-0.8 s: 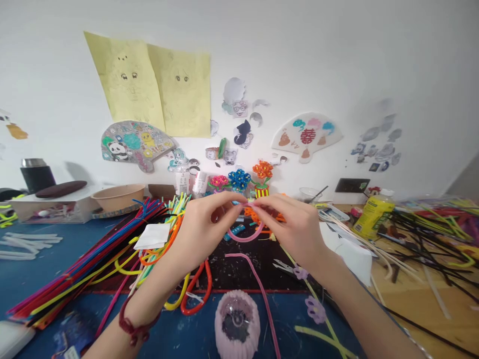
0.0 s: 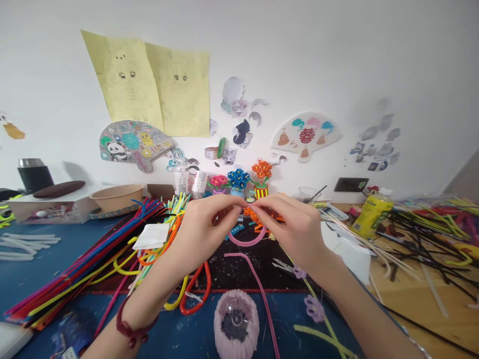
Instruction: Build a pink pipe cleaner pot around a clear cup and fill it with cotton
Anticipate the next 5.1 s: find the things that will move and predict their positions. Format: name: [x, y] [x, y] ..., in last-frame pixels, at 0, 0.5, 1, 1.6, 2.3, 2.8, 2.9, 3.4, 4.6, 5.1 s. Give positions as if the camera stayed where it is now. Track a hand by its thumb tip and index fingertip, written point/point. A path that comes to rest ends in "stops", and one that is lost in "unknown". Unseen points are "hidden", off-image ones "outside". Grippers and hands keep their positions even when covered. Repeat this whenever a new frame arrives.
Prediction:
pink pipe cleaner ring: [246, 226] [241, 222] [242, 229] [231, 268] [242, 289] [241, 314] stops
left hand: [239, 210]/[248, 210] [238, 205]/[242, 204] [241, 207]/[241, 203] [231, 250]/[231, 256] [235, 272]/[233, 279] [233, 293]/[230, 298] [233, 293]/[230, 297] [229, 295]/[226, 293] [229, 298]/[236, 294] [238, 329]/[239, 294]
right hand: [256, 208]/[253, 210] [257, 209]/[249, 200] [247, 213]/[246, 220] [257, 250]/[251, 252] [257, 286]/[255, 294] [253, 316]/[265, 327] [252, 317]/[266, 330] [253, 330]/[253, 285] [248, 341]/[236, 290] [253, 334]/[240, 288]

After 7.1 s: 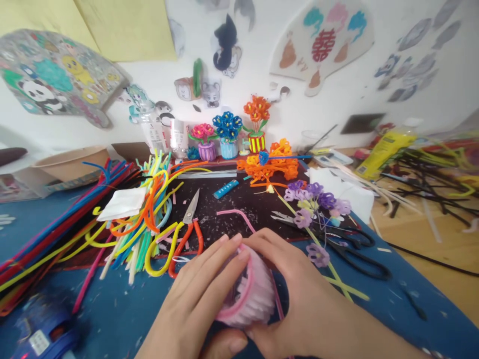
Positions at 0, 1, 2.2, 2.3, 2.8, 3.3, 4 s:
pink pipe cleaner ring: [235, 285] [224, 265] [226, 252] [225, 255] [234, 258] [225, 278] [232, 283]
pink pipe cleaner pot around clear cup: [247, 290] [244, 283] [256, 290] [256, 291] [263, 294] [231, 301] [233, 287]
left hand: [249, 342]/[248, 258] [214, 324]/[201, 241] [198, 313]/[202, 247] [200, 311]/[207, 254] [211, 313]/[230, 269] [200, 313]/[191, 248] [214, 299]/[224, 259]
right hand: [251, 326]/[233, 266] [253, 312]/[241, 235] [262, 254]/[216, 309] [261, 252]/[216, 312] [265, 255]/[231, 329] [249, 349]/[247, 258] [240, 322]/[227, 251]

